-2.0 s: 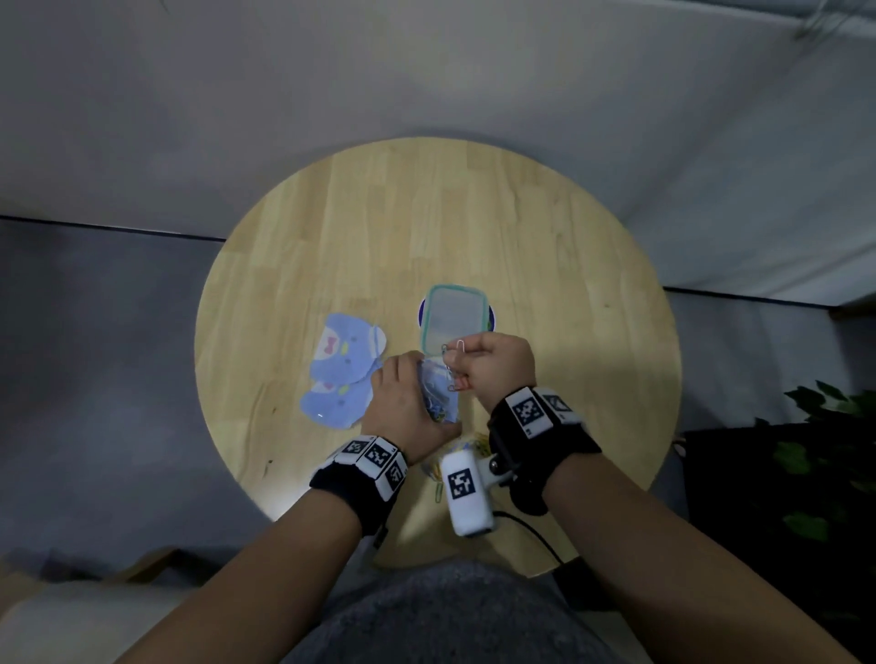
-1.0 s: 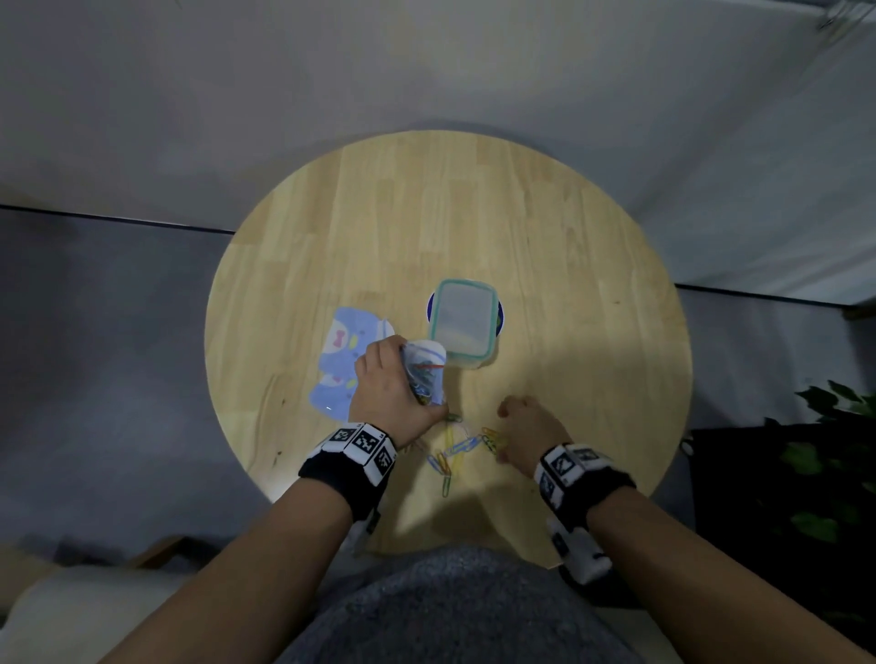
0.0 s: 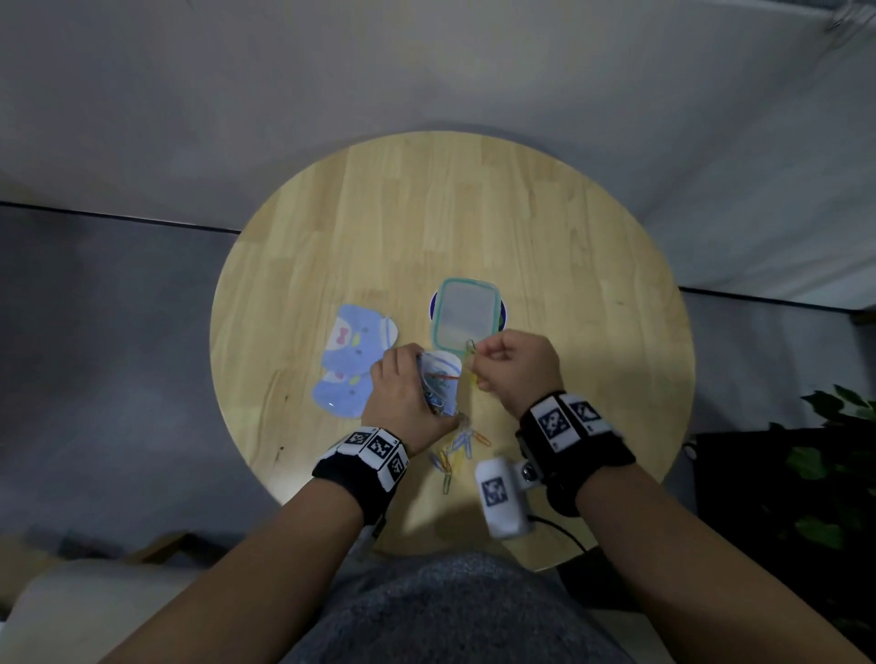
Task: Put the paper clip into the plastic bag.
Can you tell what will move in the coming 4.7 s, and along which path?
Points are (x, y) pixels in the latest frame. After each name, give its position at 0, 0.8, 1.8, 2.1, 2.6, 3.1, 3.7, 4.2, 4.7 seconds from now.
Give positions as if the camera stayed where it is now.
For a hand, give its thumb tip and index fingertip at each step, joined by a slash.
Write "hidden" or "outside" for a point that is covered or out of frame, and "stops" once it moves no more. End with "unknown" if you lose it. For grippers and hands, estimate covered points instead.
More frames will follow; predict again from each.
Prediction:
clear and blue zip bag: (441, 382) (435, 365) (415, 389) (421, 386) (449, 382) (423, 373) (411, 387) (409, 391) (426, 396)
colored paper clips: (456, 449) (456, 449) (440, 464) (445, 459) (447, 466) (447, 466) (436, 463) (445, 437) (486, 410)
left hand: (454, 415)/(420, 358) (450, 393)/(413, 341) (427, 416)/(394, 367) (431, 414)/(400, 366) (461, 408)/(433, 358) (438, 401)/(404, 350) (423, 414)/(392, 367) (419, 421)/(387, 372) (435, 424)/(406, 375)
right hand: (472, 365)/(479, 362) (473, 355)/(474, 370) (470, 451)/(462, 440) (461, 440)/(470, 436) (463, 368)/(461, 368) (469, 365)/(456, 364) (434, 480)/(448, 431) (469, 446)/(456, 431) (483, 396)/(481, 391)

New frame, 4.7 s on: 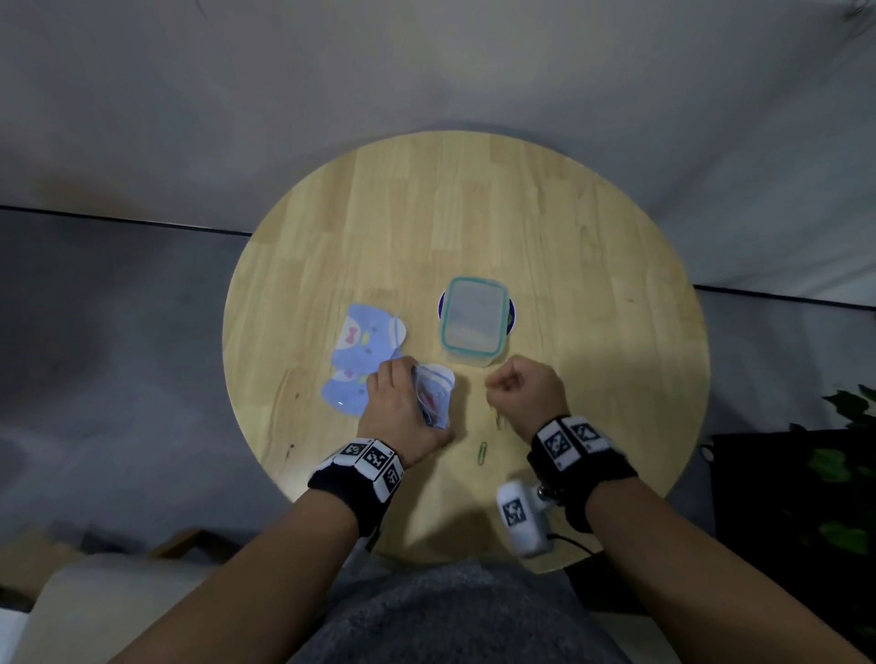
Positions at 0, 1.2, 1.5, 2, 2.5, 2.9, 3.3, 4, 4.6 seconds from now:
clear and blue zip bag: (434, 394) (384, 391) (374, 396) (374, 399) (376, 402) (384, 401) (394, 400) (445, 395) (399, 398)
colored paper clips: (494, 408) (439, 420) (439, 420) (427, 414) (433, 425) (438, 434) (441, 430) (443, 382) (448, 435)
left hand: (443, 422)/(414, 373) (401, 414)/(367, 374) (390, 423)/(357, 375) (389, 429)/(353, 382) (391, 429)/(355, 384) (399, 427)/(366, 392) (406, 422)/(375, 392) (457, 410)/(428, 370) (412, 422)/(382, 384)
right hand: (491, 394)/(489, 389) (459, 424)/(458, 418) (477, 404)/(465, 360) (417, 442)/(429, 402) (432, 455)/(430, 406) (453, 434)/(442, 427) (455, 430)/(451, 425) (447, 379)/(447, 382) (445, 443)/(465, 429)

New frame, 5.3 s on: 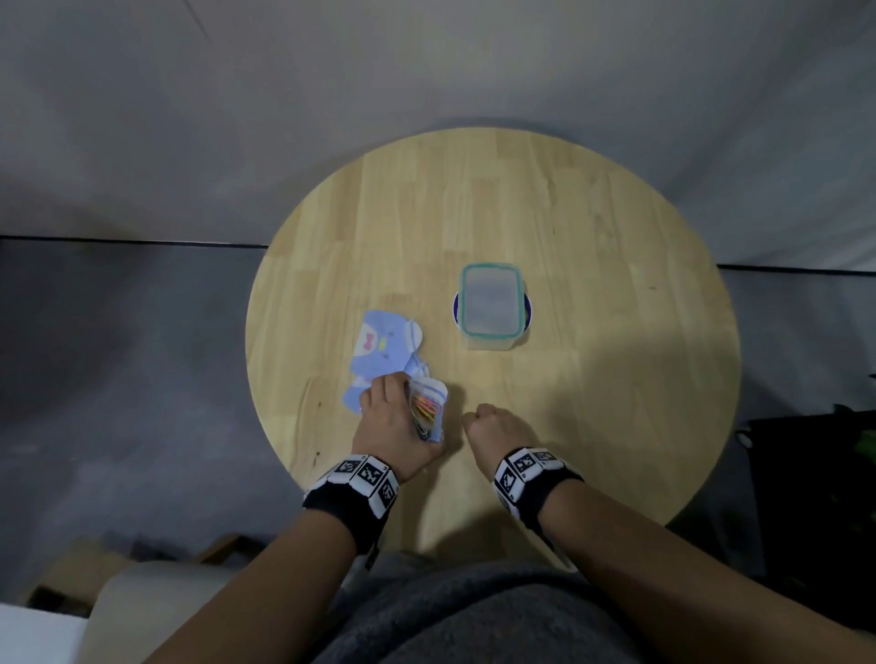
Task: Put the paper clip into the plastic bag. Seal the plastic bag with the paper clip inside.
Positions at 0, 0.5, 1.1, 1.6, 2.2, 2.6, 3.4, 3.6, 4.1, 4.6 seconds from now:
clear and blue zip bag: (427, 409) (433, 403) (435, 402) (439, 399) (439, 382) (406, 386) (404, 386) (408, 386) (445, 369) (461, 336)
colored paper clips: hidden hidden (478, 440) (485, 439) (485, 439) (485, 439) (464, 398) (459, 386) (443, 355) (460, 347)
left hand: (439, 431)/(408, 395) (443, 427)/(413, 388) (448, 427)/(416, 386) (450, 421)/(419, 381) (458, 409)/(420, 364) (424, 409)/(389, 373) (418, 409)/(388, 372) (422, 409)/(393, 372) (465, 386)/(424, 350) (494, 365)/(441, 312)
right hand: (490, 432)/(479, 422) (491, 435)/(481, 419) (496, 444)/(484, 429) (497, 405)/(485, 393) (489, 386)/(484, 383) (492, 447)/(481, 435) (466, 456)/(462, 450) (472, 433)/(462, 428) (442, 349)/(451, 357) (475, 340)/(463, 324)

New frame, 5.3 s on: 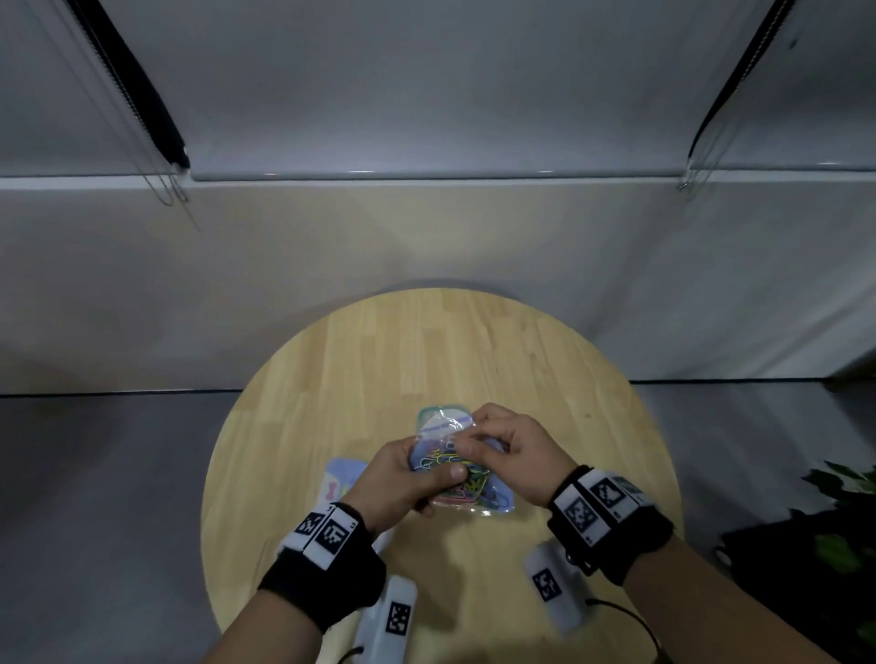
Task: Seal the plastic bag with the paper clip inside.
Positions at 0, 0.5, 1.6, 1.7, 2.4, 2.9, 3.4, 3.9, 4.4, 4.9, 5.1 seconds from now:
left hand: (464, 470)/(467, 457) (466, 466)/(469, 460) (453, 440)/(461, 438) (457, 438)/(461, 436) (454, 433)/(466, 424) (453, 437)/(466, 448) (459, 428)/(465, 440) (449, 421)/(468, 419) (467, 435)/(471, 428) (469, 436)/(460, 434) (469, 438)/(464, 440)
right hand: (457, 443)/(448, 442) (461, 450)/(457, 448) (462, 440)/(447, 422) (463, 440)/(450, 419) (466, 438)/(458, 417) (468, 441)/(470, 446) (468, 438)/(452, 417) (469, 437)/(463, 420) (483, 437)/(483, 439) (497, 429)/(502, 437) (493, 429)/(498, 437)

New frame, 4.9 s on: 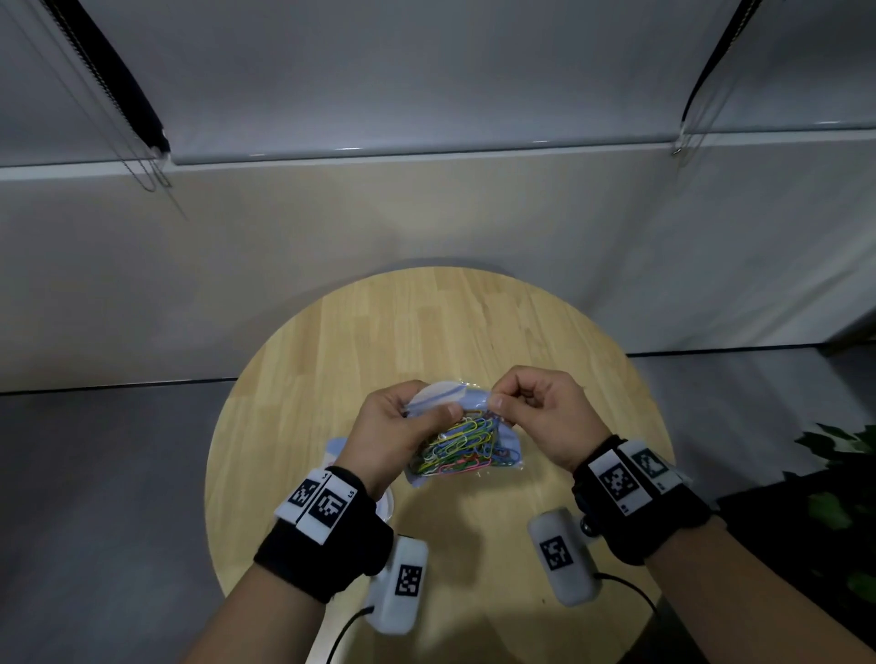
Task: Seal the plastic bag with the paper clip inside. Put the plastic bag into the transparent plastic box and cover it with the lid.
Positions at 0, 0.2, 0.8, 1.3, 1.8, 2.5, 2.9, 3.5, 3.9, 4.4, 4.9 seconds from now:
clear and blue zip bag: (461, 435) (459, 436) (465, 441) (469, 452) (480, 451) (480, 442) (485, 452) (511, 465) (519, 469) (512, 459) (512, 459)
clear lid with teal rim: hidden hidden hidden (451, 392) (451, 392) (451, 392) (451, 392) (446, 410) (447, 451) (448, 500) (448, 519)
transparent plastic box: hidden hidden hidden hidden hidden hidden hidden (445, 419) (447, 464) (451, 509) (453, 528)
colored paper clips: (458, 446) (458, 446) (462, 449) (468, 458) (478, 456) (481, 450) (486, 459) (508, 464) (512, 465) (500, 456) (500, 456)
left hand: (462, 408)/(454, 407) (463, 409)/(458, 412) (468, 409)/(462, 417) (468, 416)/(462, 425) (462, 423)/(461, 428) (457, 418)/(452, 419) (460, 425)/(450, 426) (457, 442)/(455, 414) (462, 500)/(460, 467) (428, 501)/(418, 508) (442, 551)/(415, 556)
right hand: (491, 400)/(496, 407) (487, 401)/(491, 408) (481, 406)/(483, 413) (482, 410)/(486, 417) (487, 424)/(492, 425) (483, 422)/(485, 422) (488, 436)/(497, 439) (537, 478)/(539, 486) (536, 469)/(541, 462) (471, 503)/(468, 505) (469, 496)/(483, 477)

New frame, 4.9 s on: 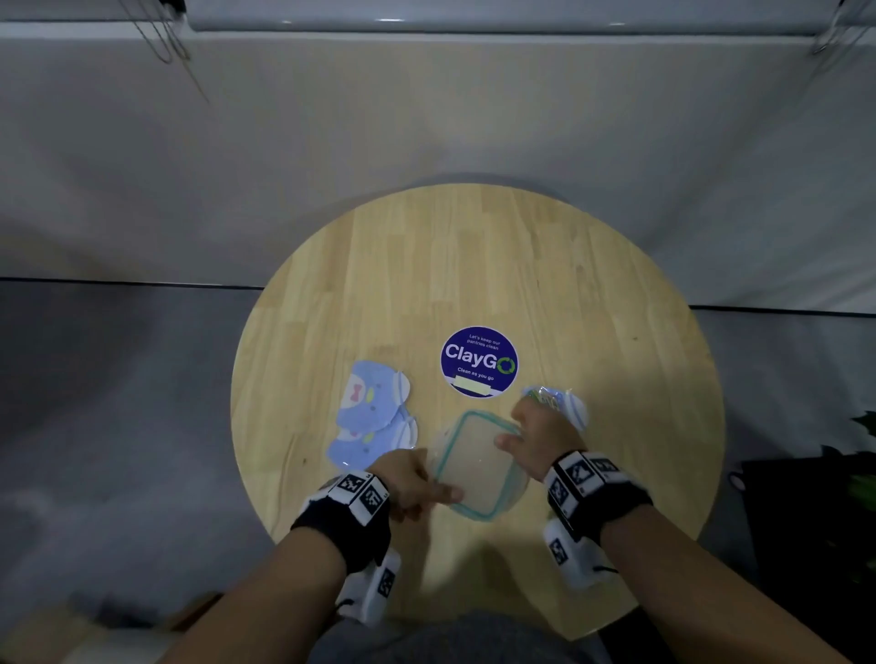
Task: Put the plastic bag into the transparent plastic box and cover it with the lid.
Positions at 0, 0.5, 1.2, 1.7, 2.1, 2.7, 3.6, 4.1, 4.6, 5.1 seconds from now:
clear lid with teal rim: (478, 464) (460, 478) (458, 477) (454, 477) (494, 463) (544, 503) (551, 481) (517, 500) (475, 494) (470, 485)
transparent plastic box: (478, 468) (462, 483) stops
blue cartoon plastic bag: (372, 396) (372, 396) (372, 396) (369, 382) (371, 396) (383, 428) (474, 476) (456, 481) (469, 478) (469, 478)
blue cartoon plastic bag: (365, 445) (365, 445) (365, 445) (365, 445) (365, 445) (377, 447) (465, 499) (448, 501) hidden hidden
left hand: (465, 489)/(436, 489) (437, 468)/(413, 460) (445, 449)/(432, 438) (369, 386)/(335, 373) (359, 385)/(354, 393) (373, 434)/(352, 420) (456, 455)/(455, 445) (451, 460)/(450, 446) (452, 453)/(449, 443) (440, 455)/(443, 434)
right hand: (497, 438)/(513, 421) (498, 467)/(496, 468) (500, 471)/(507, 458) (499, 472)/(487, 441) (534, 456)/(530, 424) (580, 478)/(556, 457) (587, 466)/(563, 438) (552, 468)/(535, 454) (507, 480)/(493, 464) (504, 466)/(494, 450)

